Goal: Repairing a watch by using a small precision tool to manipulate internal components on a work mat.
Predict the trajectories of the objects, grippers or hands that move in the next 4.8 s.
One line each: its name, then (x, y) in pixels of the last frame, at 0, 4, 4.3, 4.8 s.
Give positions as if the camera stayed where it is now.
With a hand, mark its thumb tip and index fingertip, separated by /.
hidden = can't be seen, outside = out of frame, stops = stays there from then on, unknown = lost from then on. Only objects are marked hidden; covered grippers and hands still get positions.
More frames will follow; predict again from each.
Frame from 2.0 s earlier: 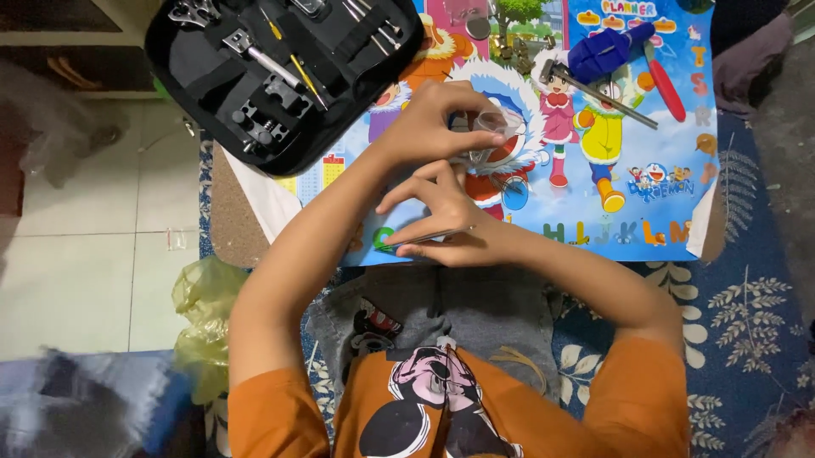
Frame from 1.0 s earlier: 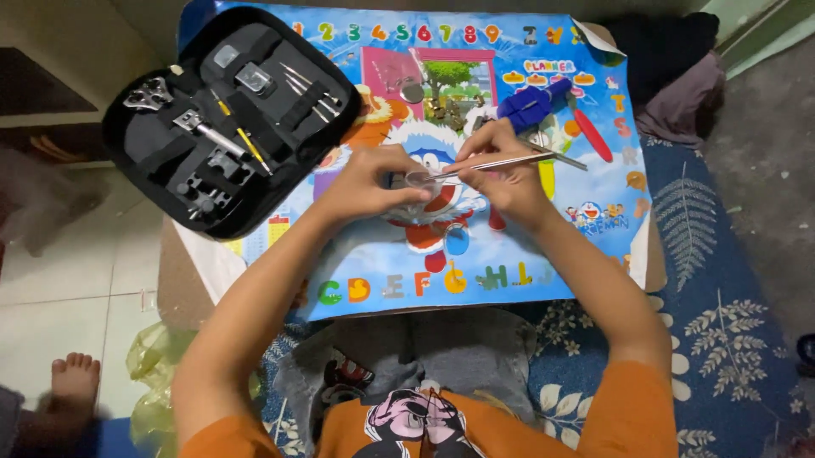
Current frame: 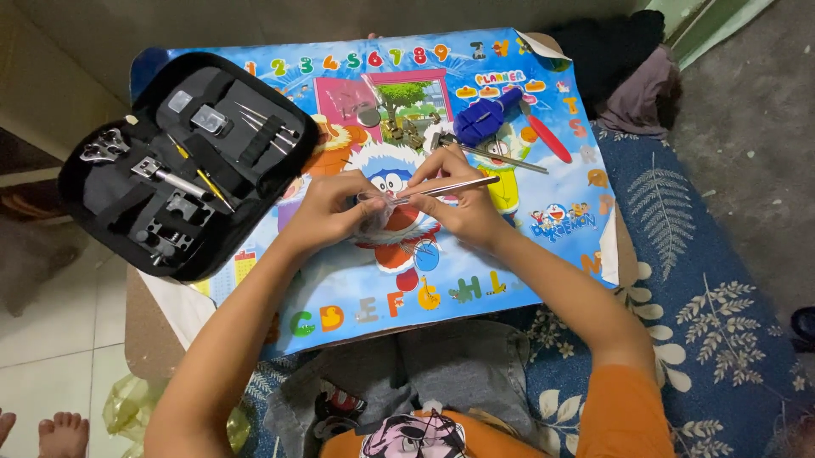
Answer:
metal tweezers: (446, 188) hidden (523, 318) (445, 201)

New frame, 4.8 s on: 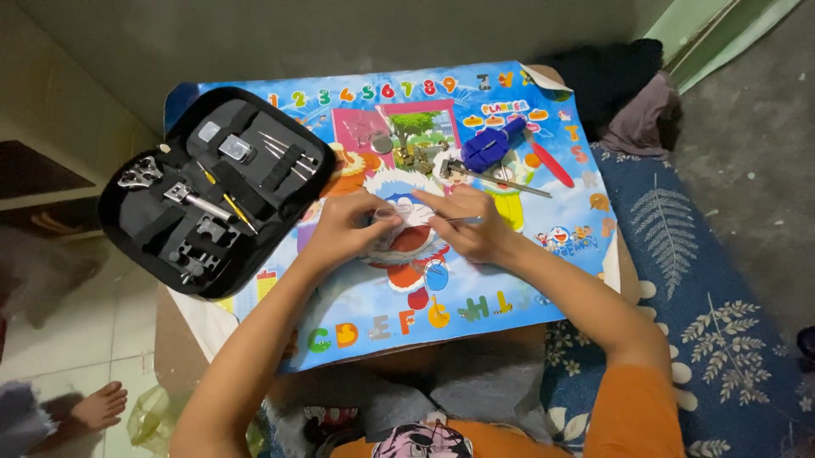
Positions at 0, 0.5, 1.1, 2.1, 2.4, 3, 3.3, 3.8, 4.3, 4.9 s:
metal tweezers: (456, 220) (450, 241) (436, 244) (436, 241) (436, 242) (438, 240) (448, 238) (440, 241) (435, 243) (482, 195)
small clear plastic cup: (386, 221) (381, 214) (374, 201) (381, 205) (381, 206) (381, 206) (381, 208) (383, 208) (383, 205) (391, 220)
left hand: (398, 223)/(395, 217) (398, 214)/(390, 208) (392, 200)/(384, 198) (395, 204)/(390, 202) (396, 204)/(390, 203) (395, 204)/(389, 202) (395, 204)/(390, 204) (396, 205)/(390, 204) (395, 204)/(391, 204) (407, 221)/(401, 218)
right hand: (433, 219)/(413, 189) (425, 241)/(406, 214) (412, 247)/(400, 244) (413, 244)/(399, 245) (412, 246)/(399, 247) (415, 245)/(399, 243) (422, 242)/(403, 237) (417, 245)/(400, 238) (414, 247)/(397, 242) (464, 192)/(442, 193)

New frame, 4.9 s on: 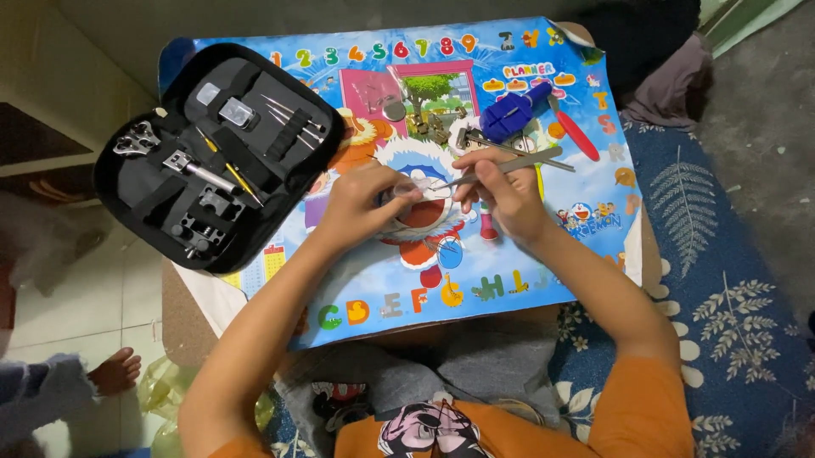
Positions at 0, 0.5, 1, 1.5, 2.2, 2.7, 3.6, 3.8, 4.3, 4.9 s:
metal tweezers: (499, 168) (474, 181) (466, 187) (464, 179) (467, 181) (476, 177) (473, 192) (466, 201) (466, 205) (460, 210)
small clear plastic cup: (401, 193) (407, 205) (404, 205) (409, 203) (412, 202) (406, 201) (389, 183) (387, 180) (391, 176) (400, 176)
left hand: (418, 195)/(411, 191) (422, 205)/(415, 198) (408, 202)/(408, 205) (398, 201)/(402, 205) (407, 201)/(405, 204) (411, 197)/(405, 201) (402, 181)/(396, 178) (402, 178)/(395, 177) (407, 175)/(399, 170) (409, 182)/(404, 166)
right hand: (480, 165)/(456, 165) (454, 179)/(435, 182) (445, 186)/(425, 189) (435, 193)/(436, 208) (443, 186)/(441, 215) (453, 181)/(447, 209) (443, 204)/(444, 227) (437, 211)/(440, 234) (433, 215)/(442, 238) (429, 218)/(432, 233)

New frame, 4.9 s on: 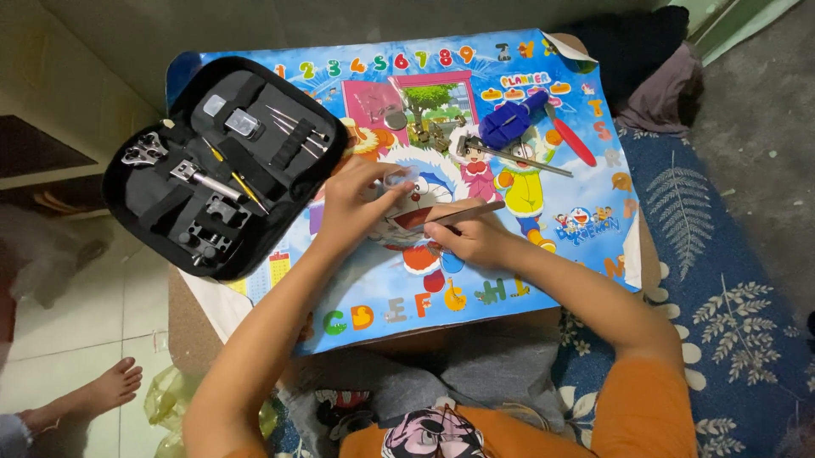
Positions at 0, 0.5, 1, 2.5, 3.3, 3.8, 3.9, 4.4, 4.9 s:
metal tweezers: (458, 215) (457, 214) (448, 215) (438, 228) (445, 205) (475, 182) (476, 182) (476, 179) (488, 170)
small clear plastic cup: (399, 182) (407, 189) (406, 193) (398, 188) (400, 188) (405, 196) (410, 201) (417, 207) (409, 203)
left hand: (408, 188)/(402, 173) (410, 194)/(406, 176) (412, 197)/(408, 176) (409, 192)/(403, 174) (409, 194)/(402, 177) (414, 203)/(410, 184) (419, 208)/(415, 188) (420, 219)/(419, 198) (420, 211)/(413, 191)
right hand: (428, 223)/(431, 238) (426, 221)/(430, 237) (421, 222)/(426, 237) (412, 224)/(428, 241) (423, 223)/(432, 251) (453, 193)/(459, 231) (457, 187)/(458, 225) (457, 183)/(449, 215) (475, 171)/(464, 204)

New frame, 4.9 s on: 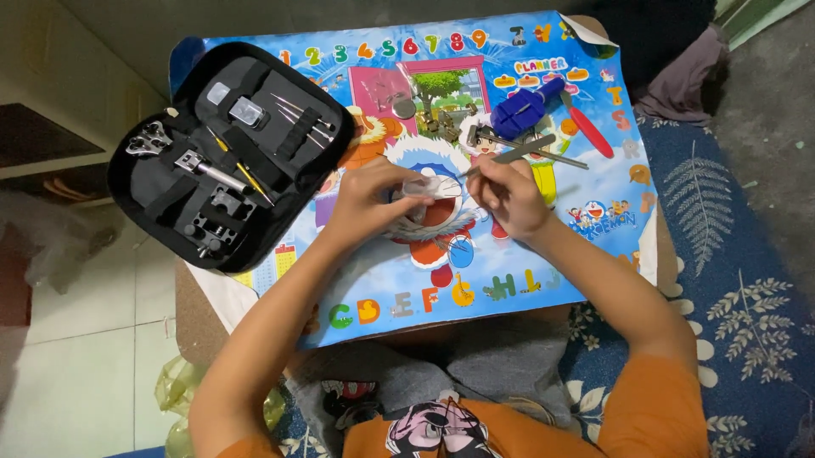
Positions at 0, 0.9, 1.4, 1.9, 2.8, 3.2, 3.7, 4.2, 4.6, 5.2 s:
metal tweezers: (499, 159) (442, 227) (441, 226) (529, 225) (482, 190) (481, 190) (481, 185) (485, 188) (493, 185) (488, 231)
left hand: (428, 201)/(421, 180) (420, 187)/(413, 169) (419, 187)/(413, 168) (421, 192)/(414, 175) (434, 202)/(432, 193) (430, 198)/(427, 192) stops
right hand: (485, 160)/(473, 194) (420, 228)/(439, 235) (421, 224)/(439, 235) (469, 213)/(481, 242) (459, 196)/(456, 225) (460, 195)/(455, 222) (460, 189)/(453, 217) (458, 191)/(454, 217) (465, 188)/(462, 215) (454, 230)/(467, 243)

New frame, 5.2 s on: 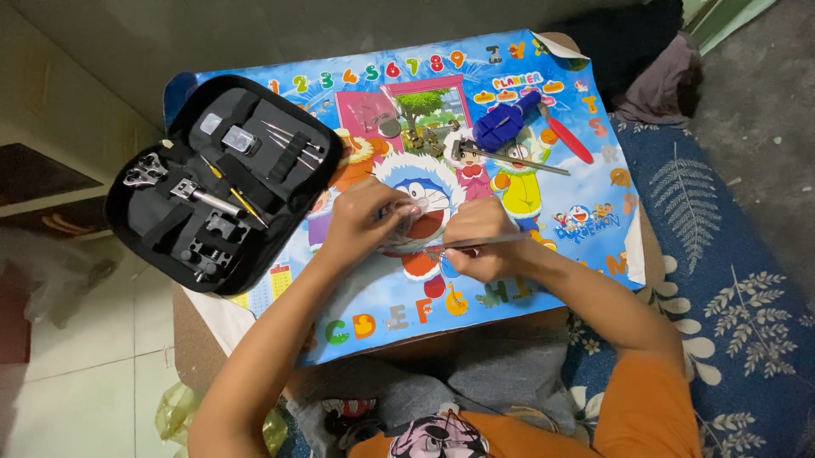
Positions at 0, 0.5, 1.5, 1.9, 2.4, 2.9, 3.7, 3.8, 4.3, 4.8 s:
metal tweezers: (474, 243) (461, 252) (462, 248) (461, 244) (469, 241) (465, 244) (477, 245) (478, 247) (482, 256) (480, 260)
right hand: (441, 244)/(454, 255) (438, 254)/(461, 257) (445, 251)/(461, 253) (450, 246)/(463, 249) (444, 238)/(462, 245) (440, 243)/(461, 250) (448, 246)/(457, 254) (449, 253)/(461, 256) (452, 259)/(479, 258) (449, 258)/(479, 260)

